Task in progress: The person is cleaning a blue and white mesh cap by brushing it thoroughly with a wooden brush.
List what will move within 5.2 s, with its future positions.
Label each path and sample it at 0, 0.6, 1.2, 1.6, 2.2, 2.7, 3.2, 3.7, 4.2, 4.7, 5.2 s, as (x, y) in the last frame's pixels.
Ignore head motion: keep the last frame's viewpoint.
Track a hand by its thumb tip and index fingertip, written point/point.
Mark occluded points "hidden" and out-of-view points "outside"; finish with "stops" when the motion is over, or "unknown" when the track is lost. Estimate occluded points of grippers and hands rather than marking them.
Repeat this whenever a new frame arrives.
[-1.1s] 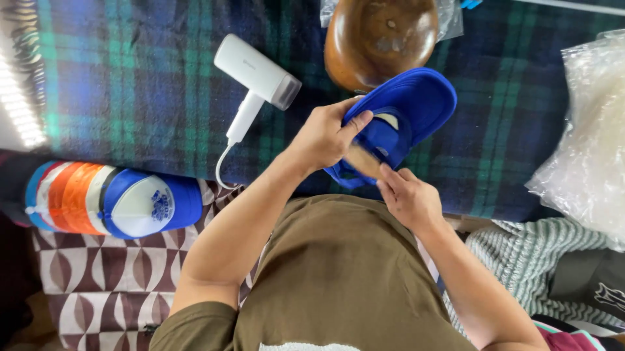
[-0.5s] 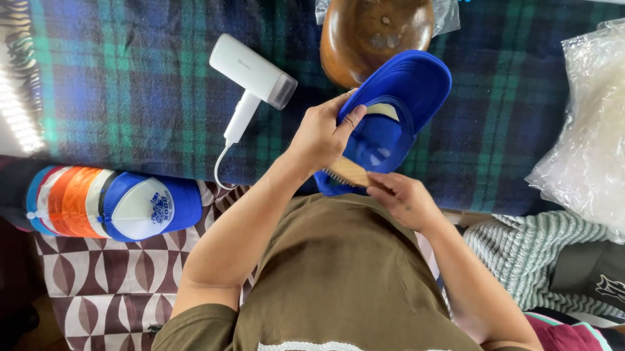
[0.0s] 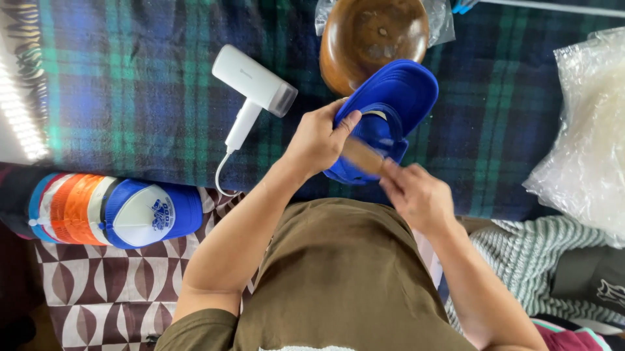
blue and white mesh cap: (383, 119) (376, 112) (369, 120) (382, 124) (373, 129) (367, 123) (362, 130) (376, 143) (381, 162) (377, 137) (375, 140)
wooden brush: (367, 159) (398, 153) (368, 184) (384, 144) (357, 183) (384, 154) (418, 153) (473, 118) (415, 106) (386, 175) (379, 149)
left hand: (360, 109)/(360, 100) (349, 104)/(352, 103) (342, 104)/(346, 104) (351, 120)/(356, 117) (335, 124)/(338, 127) (336, 139)/(333, 124) (327, 151)/(322, 132) (330, 166)/(324, 155) (343, 183)/(340, 140) (339, 165)/(331, 151) (333, 167)/(326, 151)
right hand: (383, 181)/(383, 166) (413, 175)/(416, 161) (392, 201)/(390, 188) (396, 172)/(399, 157) (379, 201)/(377, 187) (391, 184)/(397, 175) (416, 187)/(432, 183) (432, 154)/(449, 154) (433, 147)/(438, 135) (415, 194)/(407, 175) (397, 170)/(396, 155)

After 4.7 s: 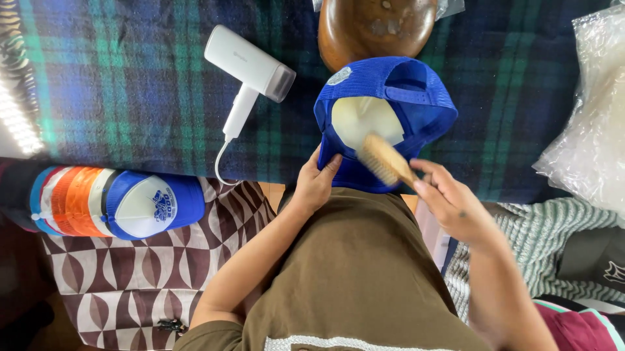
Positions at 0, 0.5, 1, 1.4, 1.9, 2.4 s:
blue and white mesh cap: (381, 122) (379, 125) (379, 129) (380, 131) (373, 135) (385, 130)
wooden brush: (391, 163) (383, 135) (368, 134) (374, 147) (416, 115) (365, 144)
left hand: (342, 153)/(333, 137) (335, 155)/(328, 138) (337, 160)/(330, 140) (336, 160)/(329, 140) (330, 158)/(324, 137) (348, 164)/(342, 138)
right hand: (421, 182)/(412, 161) (402, 156)/(401, 141) (382, 154)/(381, 138) (396, 163)/(391, 151) (430, 142)/(433, 125) (372, 174)/(374, 155)

